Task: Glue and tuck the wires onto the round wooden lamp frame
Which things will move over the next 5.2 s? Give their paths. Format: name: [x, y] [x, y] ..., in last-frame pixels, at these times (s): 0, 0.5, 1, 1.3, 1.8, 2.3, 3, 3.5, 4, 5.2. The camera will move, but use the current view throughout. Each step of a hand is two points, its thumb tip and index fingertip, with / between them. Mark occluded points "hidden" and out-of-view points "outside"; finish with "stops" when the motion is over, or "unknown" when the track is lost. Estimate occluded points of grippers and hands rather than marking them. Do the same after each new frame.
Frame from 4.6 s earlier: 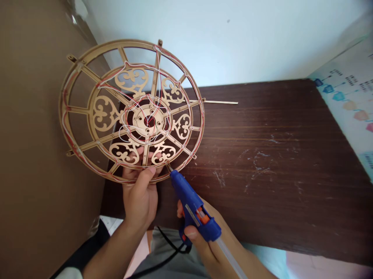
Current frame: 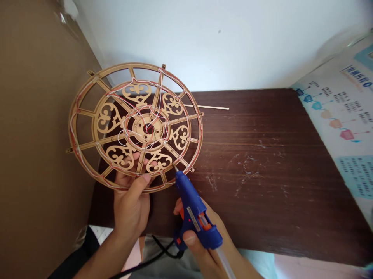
round wooden lamp frame with wires: [147, 128] [147, 128] [146, 128] [147, 128] [146, 128] [147, 128] [153, 131] [146, 133] [153, 140] [193, 156]
blue hot glue gun: [195, 212] [195, 211] [195, 210] [195, 210] [192, 212] [192, 213] [210, 215] [227, 217] [207, 221] [207, 221]
left hand: [153, 172]/[137, 156] [153, 173]/[136, 155] [154, 174]/[129, 148] [153, 172]/[129, 148] [153, 171]/[131, 148] [154, 173]/[129, 148] [143, 166]/[139, 155] [129, 168]/[133, 156] [130, 175]/[131, 165] [155, 208]/[161, 189]
right hand: [170, 221]/[170, 203] [185, 228]/[177, 212] unknown

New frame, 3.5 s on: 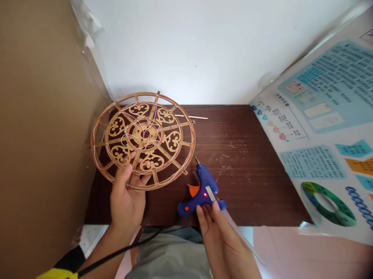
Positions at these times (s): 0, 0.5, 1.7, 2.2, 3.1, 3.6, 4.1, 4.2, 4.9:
round wooden lamp frame with wires: [145, 134] [151, 140] [181, 147] [179, 146] [177, 148] stops
blue hot glue gun: [206, 191] [195, 199] stops
left hand: [132, 161]/[133, 154] [133, 167]/[132, 160] [156, 182]/[159, 171] [182, 199]/[162, 164] [181, 197]/[161, 164] [183, 197]/[163, 164] [186, 196]/[159, 161] [187, 197]/[159, 161] [188, 198]/[162, 163]
right hand: [215, 199]/[205, 193] [233, 211]/[245, 192] [203, 191]/[213, 170] [199, 191]/[216, 164] [194, 197]/[211, 167] [194, 195]/[212, 167] [193, 195]/[213, 167] [193, 195]/[213, 167] [193, 194]/[211, 172]

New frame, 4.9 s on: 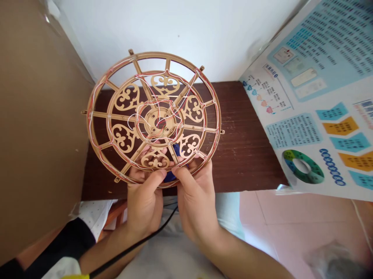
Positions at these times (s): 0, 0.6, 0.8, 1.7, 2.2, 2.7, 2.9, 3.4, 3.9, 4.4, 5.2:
round wooden lamp frame with wires: [160, 122] [163, 123] [163, 123] [152, 110] [160, 113] [191, 92] [189, 94] [161, 102] [113, 94] [131, 102] [145, 116]
blue hot glue gun: [175, 164] [175, 164] [175, 164] [175, 164] [175, 164] [175, 164] [175, 164] [175, 164] [175, 164] [175, 164] [194, 204]
left hand: [170, 165]/[147, 138] [174, 164]/[150, 138] [175, 166]/[147, 138] [151, 160]/[131, 128] [127, 155]/[139, 131] [174, 194]/[173, 150] [183, 175]/[169, 133] [149, 148]/[149, 133] [105, 138]/[120, 128] [107, 152]/[126, 133] [111, 157]/[127, 138]
right hand: [175, 161]/[194, 143] [175, 166]/[196, 143] [175, 165]/[195, 144] [206, 153]/[183, 146] [206, 162]/[193, 154] [202, 160]/[195, 148] [185, 169]/[179, 152] [175, 175]/[173, 153] [172, 215]/[167, 203] [172, 192]/[169, 187] [183, 194]/[179, 187]

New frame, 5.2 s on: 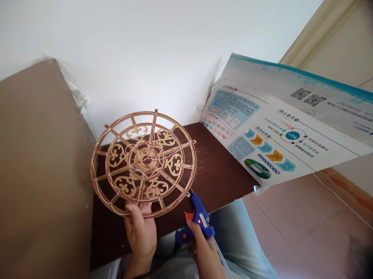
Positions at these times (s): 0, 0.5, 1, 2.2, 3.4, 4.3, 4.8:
round wooden lamp frame with wires: [147, 160] [141, 159] [133, 158] [129, 153] stops
blue hot glue gun: [199, 218] [187, 205] [173, 190] [168, 199] [167, 199] [169, 204] [170, 198]
left hand: [128, 199]/[134, 181] [122, 191]/[128, 177] [136, 184]/[123, 174] [139, 181]/[118, 171] stops

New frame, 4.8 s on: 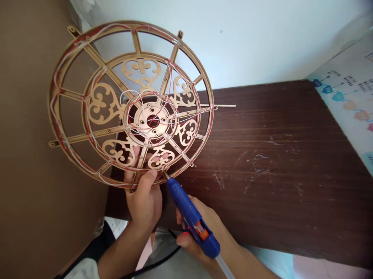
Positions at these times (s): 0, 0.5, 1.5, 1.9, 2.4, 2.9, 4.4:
round wooden lamp frame with wires: [152, 120] [155, 121] [170, 132] [171, 133] [172, 134] [171, 133] [177, 134]
blue hot glue gun: [196, 218] [202, 221] [203, 226] [199, 230] [198, 231] [198, 240] [209, 218]
left hand: [154, 166]/[131, 143] [156, 163]/[135, 141] [164, 176]/[152, 159] [163, 178]/[155, 164] [164, 178]/[149, 154] [164, 176]/[148, 152] [168, 178]/[157, 156]

